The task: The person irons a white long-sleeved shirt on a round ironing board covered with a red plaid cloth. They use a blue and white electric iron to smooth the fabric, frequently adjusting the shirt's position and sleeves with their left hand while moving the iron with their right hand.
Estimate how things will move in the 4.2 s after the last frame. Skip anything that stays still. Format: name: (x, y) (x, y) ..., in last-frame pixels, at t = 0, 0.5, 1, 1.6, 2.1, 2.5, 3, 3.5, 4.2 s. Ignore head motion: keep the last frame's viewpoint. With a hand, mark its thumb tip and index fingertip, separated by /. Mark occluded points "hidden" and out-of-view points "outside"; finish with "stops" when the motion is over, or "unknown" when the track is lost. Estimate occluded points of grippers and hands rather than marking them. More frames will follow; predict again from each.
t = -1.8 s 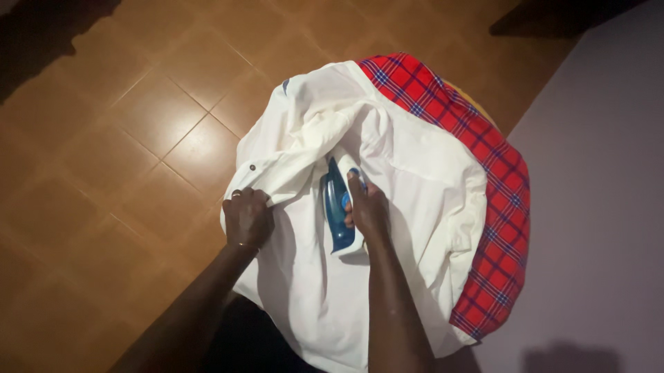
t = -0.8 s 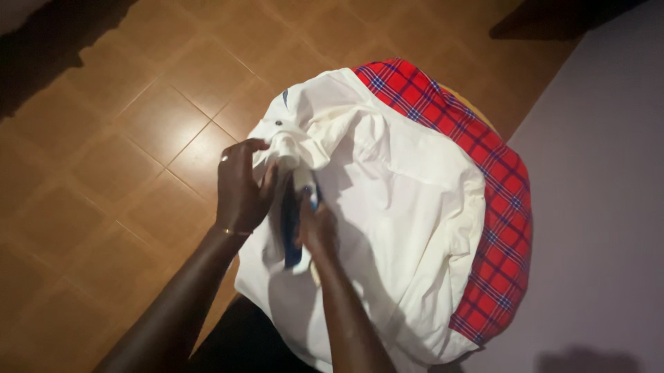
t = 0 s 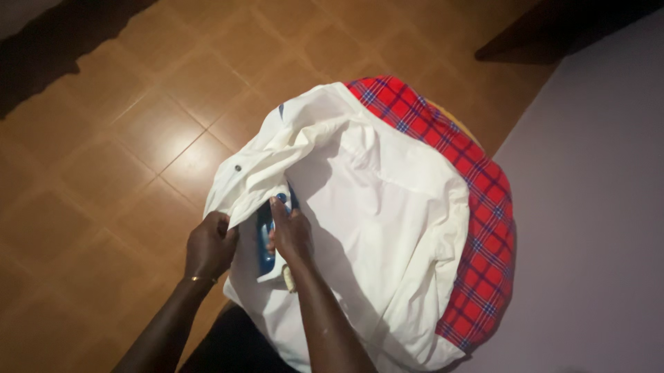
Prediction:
white long-sleeved shirt: (340, 226) (347, 216) (347, 216) (347, 216) (347, 216) (347, 216) (347, 216) (347, 216) (353, 212)
blue and white electric iron: (275, 230) (303, 223) (286, 260) (310, 284) (297, 208) (272, 239) (317, 250) (342, 253) (298, 235)
left hand: (235, 230)/(228, 227) (272, 241)/(265, 224) (255, 213)/(258, 196) (290, 212)/(292, 190) (261, 212)/(259, 196) (251, 208)/(251, 186) (261, 231)/(267, 203) (252, 232)/(275, 212) (259, 233)/(254, 222)
right hand: (270, 203)/(272, 227) (299, 197)/(310, 205) (269, 241)/(279, 242) (301, 266)/(308, 268) (294, 179)/(292, 199) (261, 217)/(270, 235) (315, 230)/(328, 227) (348, 232)/(349, 228) (296, 213)/(297, 228)

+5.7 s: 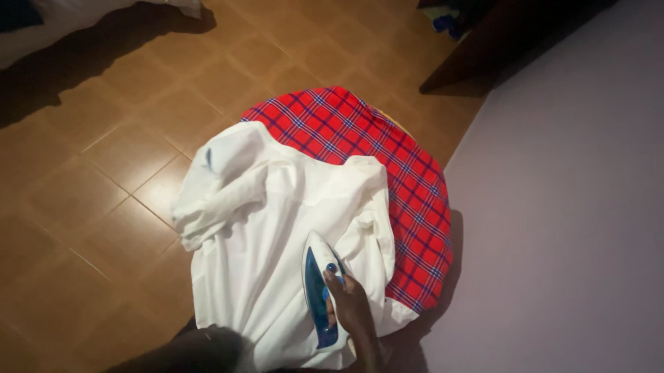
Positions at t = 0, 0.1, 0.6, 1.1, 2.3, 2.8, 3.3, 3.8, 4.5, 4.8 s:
white long-sleeved shirt: (288, 249) (288, 246) (285, 248) (289, 254) (285, 250) (278, 246) (275, 239) (270, 209) (263, 230) (265, 226)
blue and white electric iron: (325, 289) (334, 289) (362, 281) (328, 285) (289, 253) (293, 252) (267, 253) (257, 243) (257, 236) (246, 216)
left hand: (242, 347)/(237, 346) (259, 347)/(255, 344) (328, 310)/(327, 311) (256, 339)/(270, 301) (244, 338)/(240, 333) (233, 243)/(209, 220) (228, 211)/(226, 211) (238, 194)/(237, 186) (251, 179)/(256, 171) (246, 182)/(256, 159)
right hand: (326, 270)/(325, 288) (336, 273)/(338, 294) (363, 266)/(363, 283) (324, 262)/(327, 281) (290, 233)/(293, 252) (299, 232)/(298, 250) (271, 234)/(268, 252) (257, 222)/(261, 240) (253, 221)/(259, 241) (247, 196)/(247, 218)

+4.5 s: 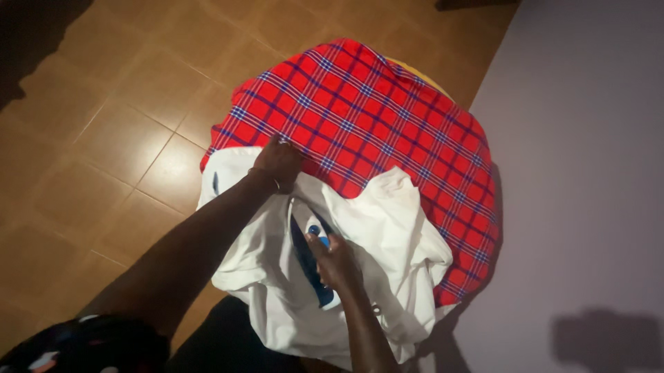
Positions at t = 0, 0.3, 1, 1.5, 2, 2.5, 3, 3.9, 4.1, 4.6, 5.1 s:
white long-sleeved shirt: (330, 259) (333, 257) (328, 257) (328, 261) (326, 253) (325, 250) (326, 247) (332, 242) (335, 239) (348, 247) (344, 242)
blue and white electric iron: (315, 250) (297, 229) (299, 226) (319, 225) (295, 225) (285, 234) (317, 234) (311, 250) (301, 249) (337, 240) (325, 249)
left hand: (289, 179)/(291, 165) (285, 184)/(289, 152) (290, 175)/(295, 155) (302, 170)/(310, 164) (277, 200)/(256, 163) (267, 193)/(249, 168) (254, 219)/(233, 187) (263, 268)/(249, 267) (267, 272)/(252, 271) (265, 299)/(260, 307) (278, 290)/(270, 301)
right hand: (308, 236)/(318, 252) (294, 208)/(298, 228) (290, 205)/(302, 212) (313, 200)/(315, 222) (292, 202)/(294, 226) (277, 215)/(284, 237) (314, 205)/(318, 227) (302, 226)/(311, 250) (291, 221)/(297, 243) (328, 209)/(333, 228) (314, 219)/(317, 236)

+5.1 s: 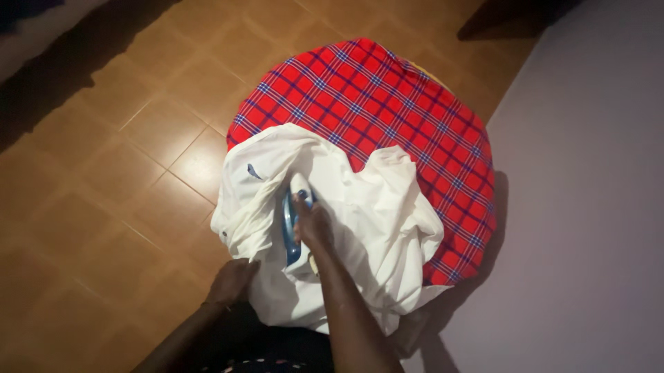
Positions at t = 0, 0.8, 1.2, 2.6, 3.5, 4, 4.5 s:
blue and white electric iron: (298, 221) (286, 219) (269, 247) (377, 249) (491, 214) (502, 196) (502, 196)
left hand: (257, 264)/(249, 276) (250, 263)/(243, 272) (239, 265)/(230, 275) (265, 196)/(256, 168) (314, 273)/(313, 251) (364, 274)/(364, 262) (396, 257)/(393, 247)
right hand: (293, 196)/(296, 215) (278, 194)/(277, 214) (254, 230)/(259, 252) (342, 231)/(339, 241) (453, 231)/(466, 232) (408, 262)/(419, 257) (404, 286)/(402, 272)

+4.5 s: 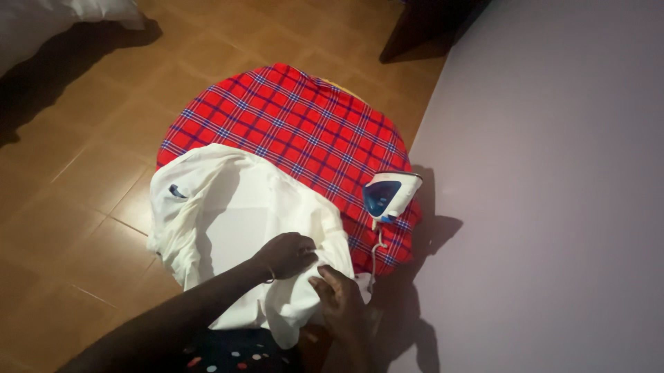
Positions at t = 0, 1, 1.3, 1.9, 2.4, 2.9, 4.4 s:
white long-sleeved shirt: (251, 236) (236, 210) (231, 212) (215, 195) (242, 137) outside (236, 118)
left hand: (313, 257)/(311, 249) (127, 178)/(160, 173) (124, 176)/(161, 174) (142, 152)/(168, 154) outside outside (212, 232)/(217, 244)
right hand: (315, 280)/(316, 270) (307, 230)/(315, 233) (292, 232)/(299, 241) (289, 212)/(294, 220) (362, 109)/(377, 107) outside (297, 242)/(312, 216)

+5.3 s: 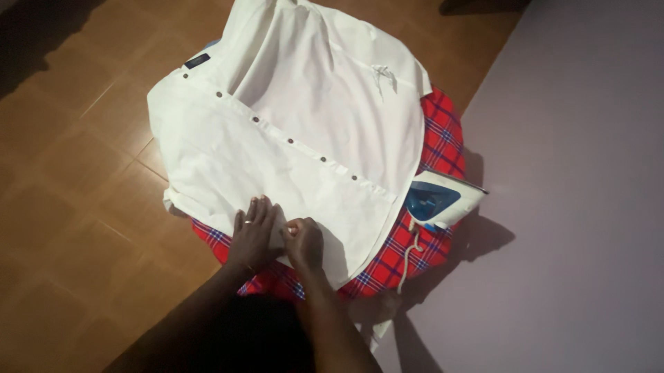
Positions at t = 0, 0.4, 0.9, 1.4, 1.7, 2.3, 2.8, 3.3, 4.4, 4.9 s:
blue and white electric iron: (441, 201) (441, 201) (441, 201) (446, 202) (350, 256) (366, 230) (346, 222) (328, 208) (305, 187) (321, 204)
left hand: (288, 250)/(273, 204) (288, 259)/(275, 204) (308, 270)/(296, 219) (330, 255)/(321, 212) (314, 233)/(315, 199) (314, 237)/(317, 203) (310, 236)/(314, 204) (291, 232)/(294, 201) (273, 212)/(267, 174) (274, 214)/(273, 177)
right hand: (284, 230)/(288, 231) (314, 231)/(317, 230) (392, 286)/(424, 266) (436, 219)/(442, 218) (369, 242)/(361, 248) (391, 211)/(376, 231) (375, 204)/(354, 228) (352, 186)/(336, 211) (317, 154)/(313, 179) (346, 182)/(333, 206)

